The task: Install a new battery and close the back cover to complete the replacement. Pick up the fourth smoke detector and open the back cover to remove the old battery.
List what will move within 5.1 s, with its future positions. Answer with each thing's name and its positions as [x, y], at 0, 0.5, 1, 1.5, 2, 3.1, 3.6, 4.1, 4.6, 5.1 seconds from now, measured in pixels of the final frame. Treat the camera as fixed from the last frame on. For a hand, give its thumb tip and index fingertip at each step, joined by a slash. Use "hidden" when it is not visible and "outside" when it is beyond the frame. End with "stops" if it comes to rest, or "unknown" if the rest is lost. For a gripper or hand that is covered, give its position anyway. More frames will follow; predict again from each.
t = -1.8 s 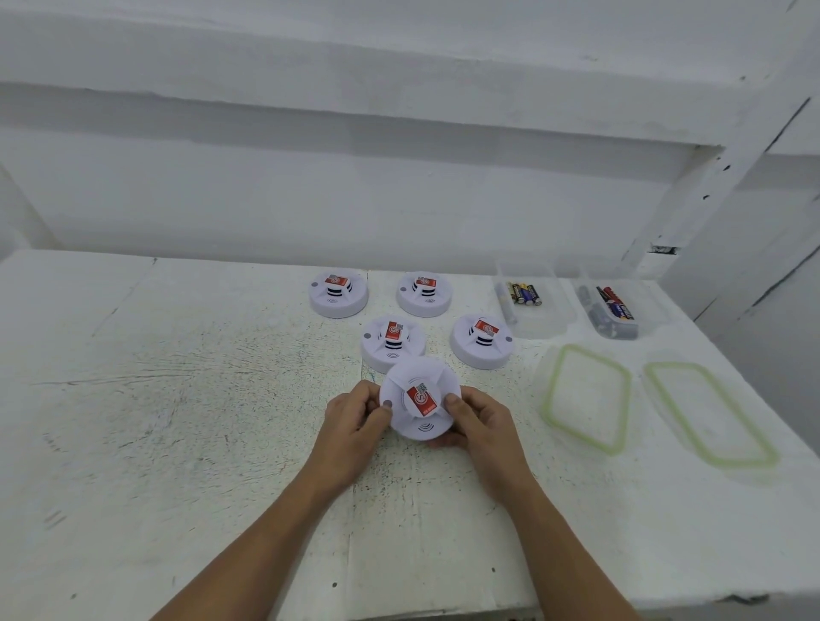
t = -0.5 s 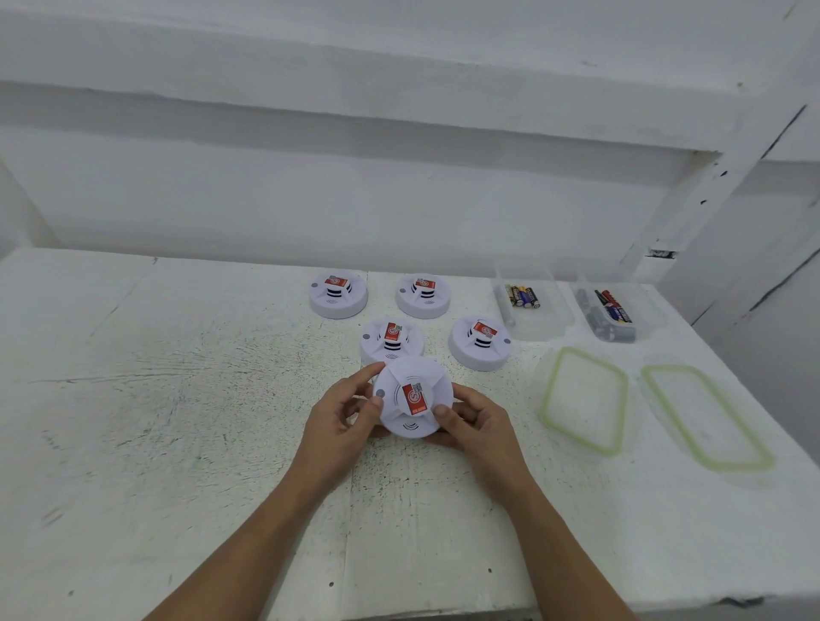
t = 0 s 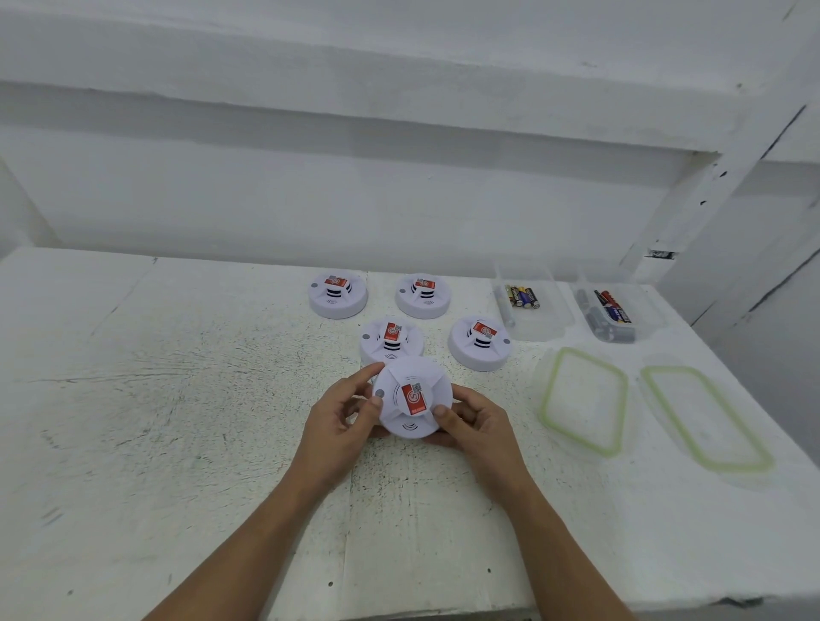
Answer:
white smoke detector: [414, 397] [412, 397] [413, 397] [412, 398] [366, 386] [285, 342] stops
white smoke detector: [338, 292] [338, 292] [338, 292] [338, 292] [338, 292] [338, 292] [333, 291] [346, 264] [423, 369] [444, 425]
white back cover plate: hidden hidden hidden hidden hidden hidden hidden hidden [423, 360] [445, 421]
left hand: [379, 397]/[383, 365] [380, 397]/[382, 365] [378, 397]/[383, 365] [378, 398]/[382, 366] [331, 380]/[332, 370] [262, 313]/[261, 318] [317, 289]/[315, 294] [317, 229]/[309, 256] [400, 377]/[390, 363] [422, 450]/[419, 410]
right hand: [435, 406]/[432, 383] [435, 407]/[430, 383] [435, 408]/[430, 384] [435, 408]/[430, 387] [382, 399]/[391, 365] [316, 331]/[322, 341] [349, 290]/[346, 293] [365, 233]/[360, 251] [451, 344]/[461, 357] [465, 437]/[465, 421]

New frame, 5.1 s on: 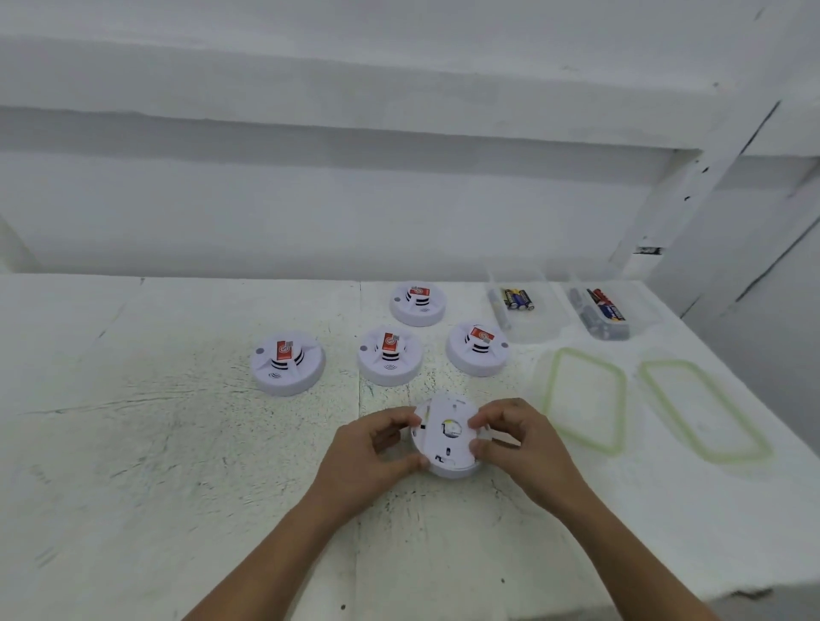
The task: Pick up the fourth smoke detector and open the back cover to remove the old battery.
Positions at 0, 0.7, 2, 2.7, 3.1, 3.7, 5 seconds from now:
white back cover plate: [450, 431] [449, 441] [443, 439] [499, 420] [495, 420] hidden [549, 436]
black AA battery: hidden hidden hidden [435, 444] [437, 443] [438, 441] [498, 314]
blue and yellow AA battery: hidden hidden hidden [426, 451] [427, 449] [427, 447] [437, 434]
left hand: [428, 463]/[423, 422] [476, 506]/[439, 398] [472, 495]/[447, 409] [468, 497]/[440, 407] [468, 494]/[438, 404] [474, 488]/[443, 406] [483, 476]/[456, 397]
right hand: [471, 446]/[470, 430] [458, 454]/[448, 435] [457, 456]/[454, 442] [497, 429]/[495, 400] [502, 442]/[511, 445] [434, 421]/[425, 419] [500, 305]/[507, 292]

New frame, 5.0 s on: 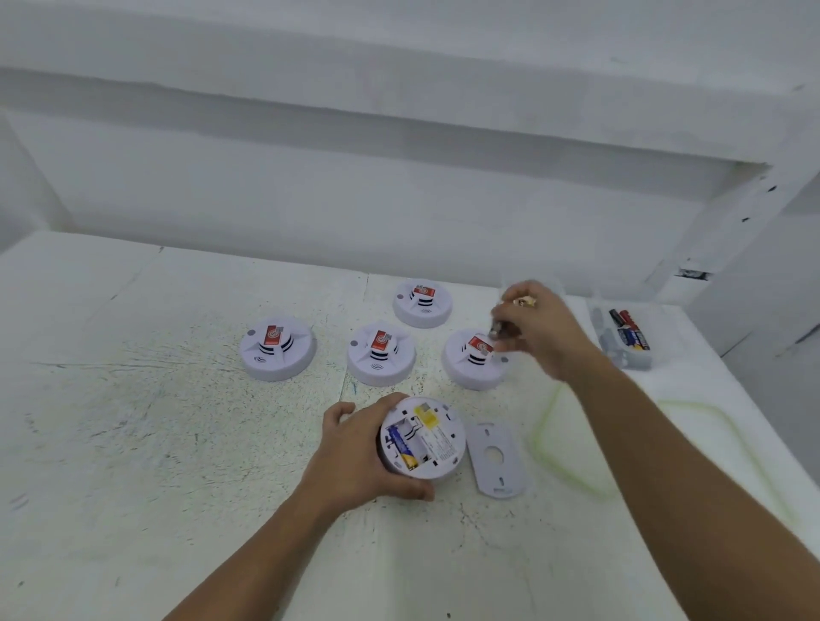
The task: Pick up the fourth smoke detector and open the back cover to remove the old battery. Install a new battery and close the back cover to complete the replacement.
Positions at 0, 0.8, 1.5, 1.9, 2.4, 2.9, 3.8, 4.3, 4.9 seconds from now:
white smoke detector: [422, 438] [425, 436] [417, 439] [415, 440] [410, 437] [413, 435] [425, 433] [427, 431] [443, 421]
black AA battery: [497, 327] [520, 323] stops
blue and yellow AA battery: [402, 447] [406, 446] [405, 447] [403, 450] [401, 443] [403, 441] [496, 357] [532, 324] [536, 325]
left hand: [444, 501]/[429, 411] [447, 500]/[432, 398] [446, 504]/[422, 399] [429, 498]/[410, 410] [428, 499]/[403, 414] [428, 497]/[401, 411] [438, 492]/[408, 402] [444, 490]/[407, 399] [469, 470]/[429, 391]
right hand: [497, 317]/[507, 304] [531, 315]/[532, 312] [420, 447]/[411, 443] [417, 457]/[410, 461] [429, 462]/[430, 458] [421, 448]/[412, 449] [544, 318]/[544, 316] [547, 319]/[546, 310] [631, 308]/[632, 313]

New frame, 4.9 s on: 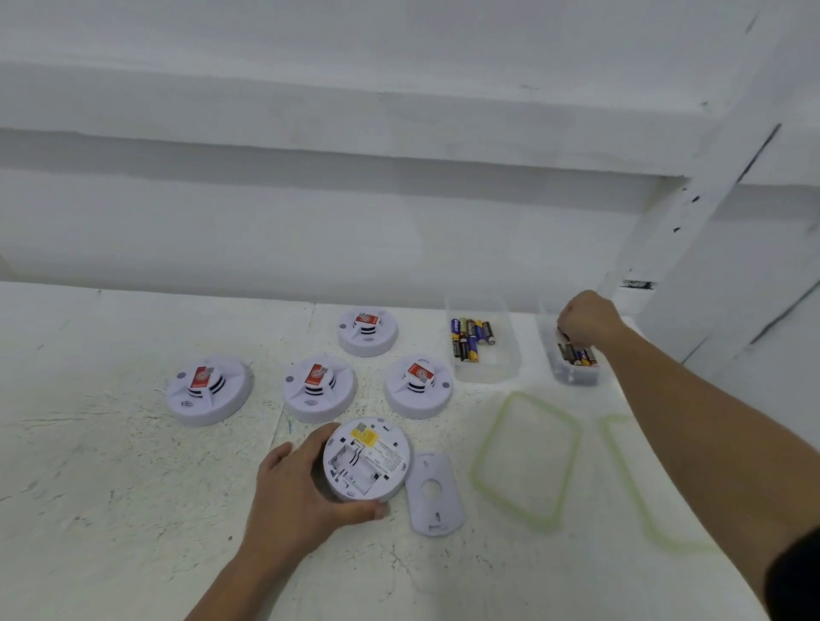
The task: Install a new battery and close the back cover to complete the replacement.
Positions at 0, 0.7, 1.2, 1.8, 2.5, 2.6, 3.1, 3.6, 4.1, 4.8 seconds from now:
black and silver AA battery: hidden [570, 340] [455, 352] [363, 467] [352, 477] [353, 476] [351, 474] [351, 475] [352, 473] [357, 470]
left hand: [394, 511]/[353, 428] [401, 507]/[361, 421] [400, 509]/[362, 440] [389, 508]/[360, 435] [373, 504]/[353, 424] [374, 504]/[354, 425] [373, 503]/[353, 425] [374, 504]/[355, 429] [381, 506]/[361, 423] [385, 513]/[356, 423]
right hand: [570, 324]/[569, 329] [571, 331]/[570, 324] [461, 367]/[460, 355] [358, 471]/[348, 469] [367, 481]/[352, 468] [369, 477]/[349, 464] [367, 478]/[346, 467] [367, 482]/[348, 469] [521, 296]/[513, 298] [571, 332]/[549, 326]

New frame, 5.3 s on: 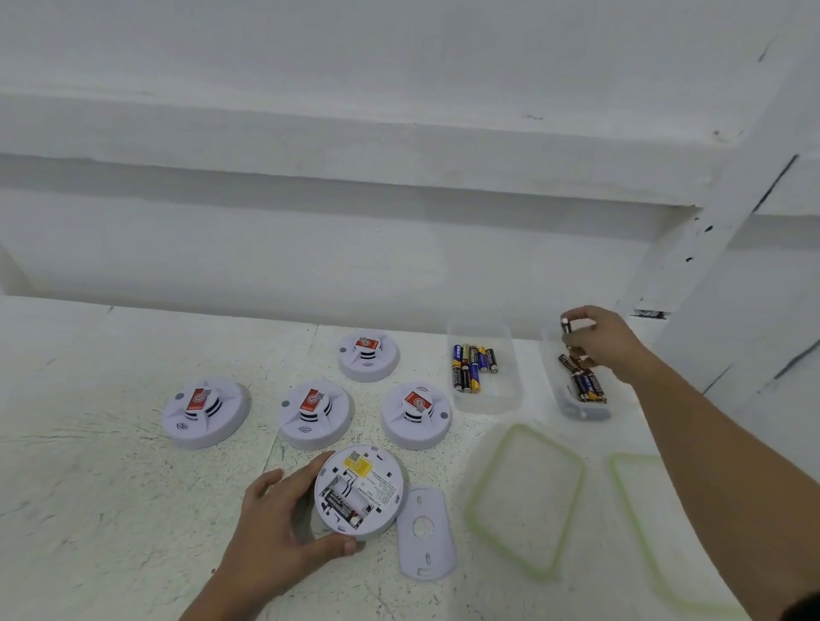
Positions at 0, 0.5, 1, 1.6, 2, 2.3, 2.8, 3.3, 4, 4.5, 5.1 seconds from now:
white smoke detector: [359, 490] [352, 494] [345, 497] [345, 496] [343, 498] [345, 498] [341, 498] [344, 492] [344, 495] [333, 510] [322, 533]
white back cover plate: [424, 531] [424, 531] [424, 531] [424, 531] [424, 531] [424, 531] [424, 531] [424, 531] [424, 531] [411, 510] [415, 539]
black and silver AA battery: [342, 508] [338, 510] [334, 512] [333, 512] [336, 513] [336, 514] [331, 513] [333, 509] [333, 510] [315, 526] [300, 540]
black and silver AA battery: [568, 334] [480, 372] [351, 474] [346, 496] [342, 496] [342, 501] [342, 500] [349, 498] [348, 499] [325, 518] [312, 535]
right hand: [568, 342]/[562, 323] [481, 373]/[475, 352] [337, 472]/[342, 453] [328, 496]/[334, 475] [320, 498]/[326, 477] [321, 504]/[326, 482] [328, 485]/[324, 478] [330, 479]/[344, 438] [333, 476]/[348, 433] [396, 528]/[408, 523] [402, 570]/[411, 566]

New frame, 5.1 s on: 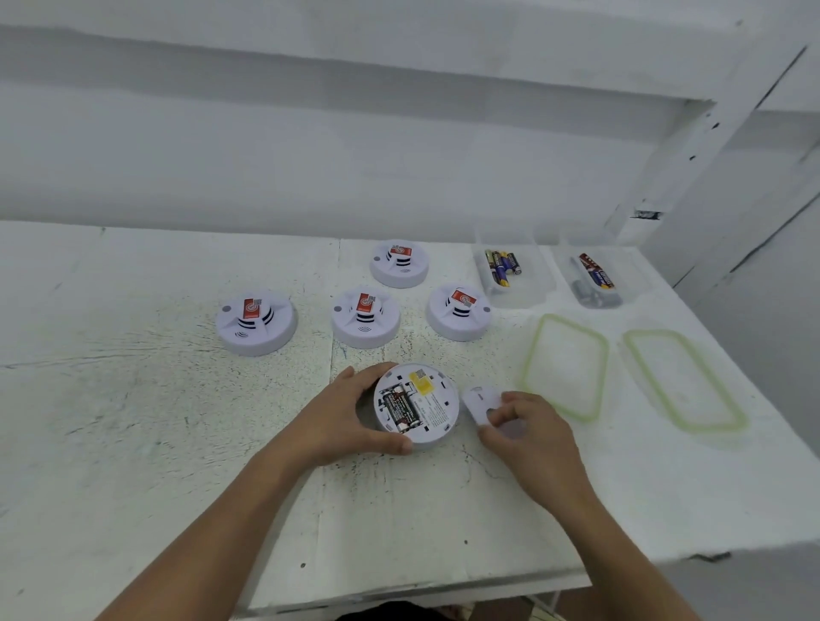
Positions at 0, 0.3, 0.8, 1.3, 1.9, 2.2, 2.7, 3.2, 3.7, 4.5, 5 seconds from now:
white smoke detector: [415, 403] [415, 405] [410, 409] [411, 408] [410, 409] [410, 408] [409, 408] [420, 402] [439, 343] [434, 355] [435, 354]
white back cover plate: [484, 406] [465, 371] [409, 403] [408, 406] [404, 406] [404, 406] [403, 407] [421, 393] hidden hidden hidden
right hand: [483, 427]/[489, 423] [465, 398]/[471, 395] [433, 418]/[417, 404] [437, 413]/[421, 407] [412, 421]/[404, 394] [410, 418]/[397, 381] [409, 418]/[400, 367] [452, 437]/[423, 391] [470, 338]/[450, 331] [464, 354]/[445, 346] [465, 356]/[447, 349]

